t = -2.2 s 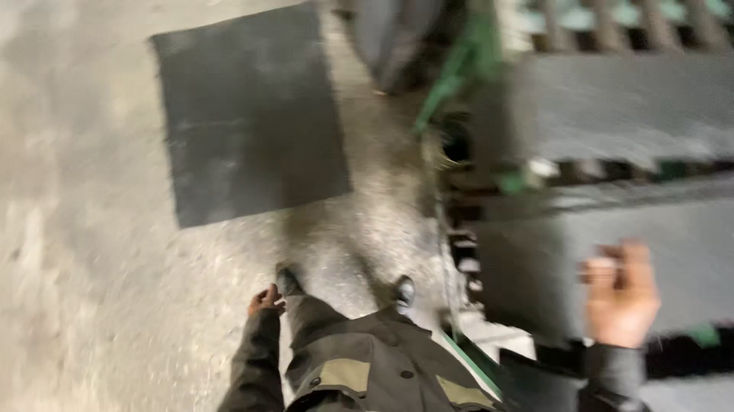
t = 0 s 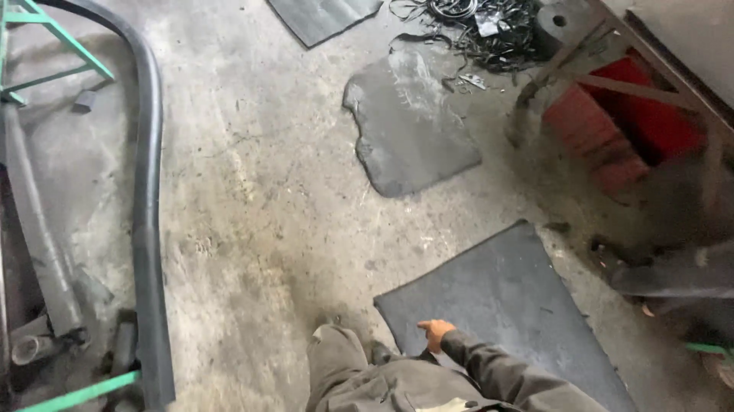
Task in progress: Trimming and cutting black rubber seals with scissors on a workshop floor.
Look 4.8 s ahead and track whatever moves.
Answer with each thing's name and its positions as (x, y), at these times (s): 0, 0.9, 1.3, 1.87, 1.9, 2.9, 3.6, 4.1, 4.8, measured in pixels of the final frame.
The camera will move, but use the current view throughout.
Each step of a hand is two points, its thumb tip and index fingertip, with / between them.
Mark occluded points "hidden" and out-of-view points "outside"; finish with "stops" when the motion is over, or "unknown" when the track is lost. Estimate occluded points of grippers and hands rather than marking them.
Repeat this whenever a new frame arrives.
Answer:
right hand: (428, 344)/(421, 327) (381, 136)/(386, 142) (377, 41)/(380, 50) outside outside outside outside outside outside

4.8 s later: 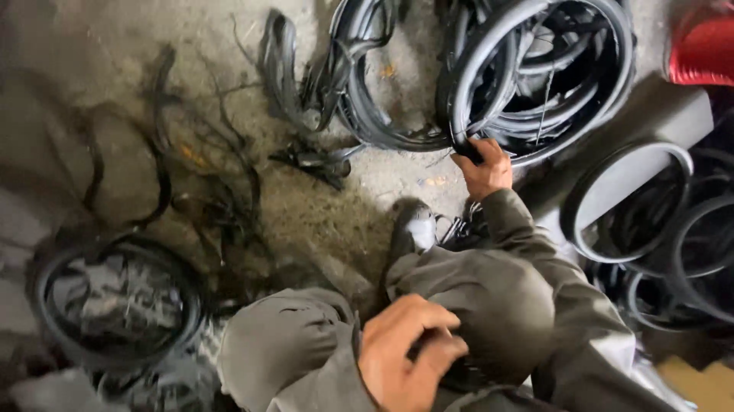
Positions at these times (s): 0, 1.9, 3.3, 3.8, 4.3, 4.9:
black rubber ring seal with ragged flash: (117, 302) (117, 302) (111, 308) (92, 283) (46, 224) (340, 198)
thick black rubber ring seal: (539, 74) hidden (402, 85) (432, 71) stops
right hand: (455, 157)/(469, 140) (293, 307)/(251, 289) (399, 199)/(382, 160) (423, 268)/(409, 227) (466, 257)/(477, 229) (494, 280)/(517, 266)

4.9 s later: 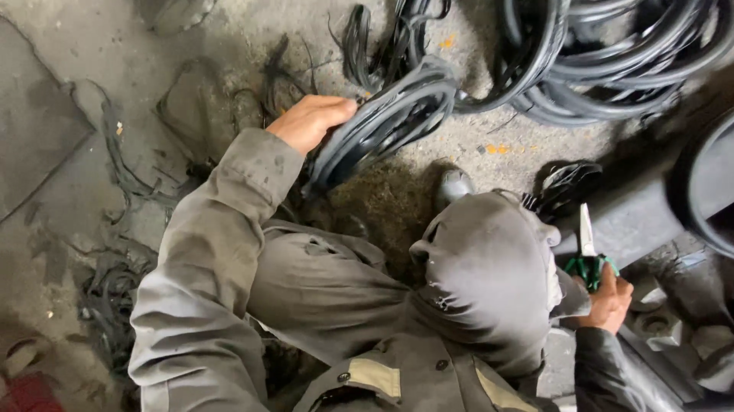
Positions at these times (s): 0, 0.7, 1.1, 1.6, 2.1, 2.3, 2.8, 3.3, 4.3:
green-handled scissors: (589, 254) (564, 155) (431, 87) (429, 120) (447, 89) (444, 88) (368, 119) (417, 104) (391, 129)
black rubber ring seal with ragged flash: (382, 124) (375, 107) (401, 120) (401, 133) (350, 98) (348, 92) (305, 92) (326, 94) (330, 102)
left hand: (346, 98)/(357, 111) (357, 110)/(359, 112) (411, 182)/(413, 167) (353, 112)/(406, 102) (322, 80)/(343, 76) (324, 81)/(342, 71) (289, 95)/(302, 75) (326, 106)/(337, 82) (283, 97)/(315, 68)
right hand: (573, 280)/(606, 264) (517, 185)/(543, 144) (409, 115)/(428, 83) (422, 149)/(425, 117) (456, 115)/(464, 87) (460, 123)/(470, 86) (431, 115)/(383, 148) (479, 96)/(424, 130) (427, 162)/(412, 126)

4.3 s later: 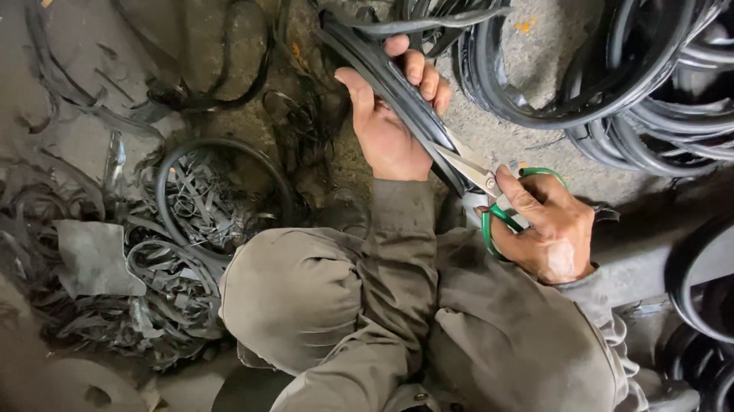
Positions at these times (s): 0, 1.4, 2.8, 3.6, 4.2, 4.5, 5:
green-handled scissors: (493, 189) (495, 191) (498, 187) (498, 186) (497, 185) (501, 183) (496, 205)
black rubber ring seal with ragged flash: (396, 97) (406, 105) (425, 108) (423, 105) (421, 108) (416, 114) (415, 126)
left hand: (338, 78)/(402, 55) (365, 79)/(432, 59) (392, 83)/(459, 76) (403, 88)/(469, 79) (411, 95)/(476, 90) (414, 100)/(475, 100) (358, 96)/(398, 71)
right hand: (494, 211)/(499, 170) (488, 210)/(500, 171) (491, 209)/(505, 170) (485, 205)/(510, 166) (485, 204)/(506, 163) (491, 210)/(511, 168) (490, 230)/(497, 203)

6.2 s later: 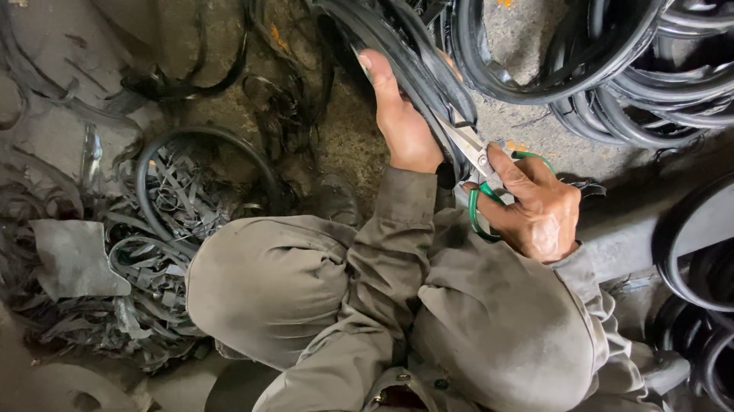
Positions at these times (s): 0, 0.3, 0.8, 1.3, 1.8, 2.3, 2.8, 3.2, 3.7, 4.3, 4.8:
green-handled scissors: (484, 167) (484, 166) (484, 160) (486, 164) (482, 170) (490, 166) (491, 163) (494, 160) (498, 159) (498, 155) (501, 149)
black rubber ring seal with ragged flash: (396, 80) (395, 81) (400, 78) (403, 80) (394, 89) (405, 93) (408, 92) (410, 91) (415, 90) (423, 88) (426, 93)
left hand: (364, 66)/(434, 64) (367, 69)/(428, 55) (376, 72)/(438, 63) (371, 63)/(435, 67) (351, 60)/(412, 58) (374, 60)/(427, 52) (387, 62)/(442, 61) (398, 61)/(451, 68) (403, 63)/(457, 60) (412, 68)/(460, 68) (423, 74)/(464, 80)
right hand: (473, 189)/(491, 146) (472, 192)/(490, 147) (475, 188)/(493, 145) (476, 188)/(494, 143) (480, 195)/(493, 151) (483, 193)/(499, 143) (479, 190)/(499, 141) (485, 189)/(504, 141) (485, 188)/(509, 137) (487, 184)/(510, 134) (489, 182)/(516, 129)

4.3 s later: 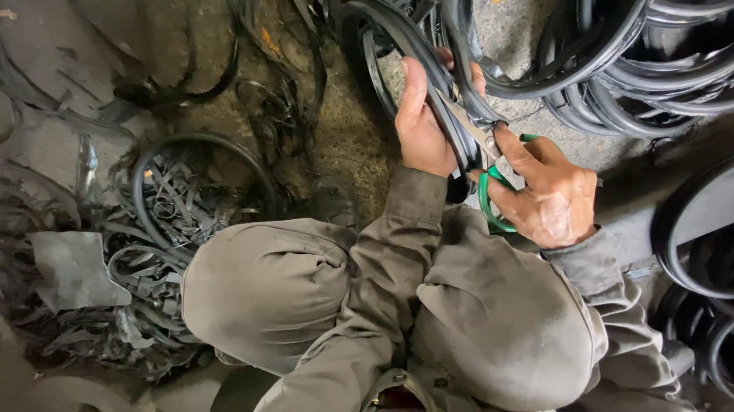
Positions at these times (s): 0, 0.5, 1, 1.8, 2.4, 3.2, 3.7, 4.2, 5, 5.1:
green-handled scissors: (490, 150) (493, 143) (483, 165) (477, 157) (478, 152) (475, 166) (484, 165) (481, 158) (482, 150) (483, 149)
black rubber ring seal with ragged flash: (413, 86) (415, 90) (403, 109) (389, 78) (398, 76) (393, 85) (398, 86) (403, 78) (411, 83) (412, 83)
left hand: (401, 66)/(449, 64) (412, 71)/(453, 76) (331, 74)/(402, 60) (342, 74)/(413, 69) (354, 71)/(424, 65) (346, 67)/(413, 46) (344, 76)/(410, 64) (356, 71)/(426, 64) (373, 73)/(437, 71) (375, 72)/(441, 77)
right hand: (480, 179)/(500, 128) (483, 177)/(507, 123) (482, 198)/(487, 156) (467, 181)/(484, 133) (471, 180)/(483, 129) (477, 194)/(485, 148) (476, 192)/(493, 143) (473, 184)/(489, 136) (471, 177)/(492, 130) (472, 176)/(492, 128)

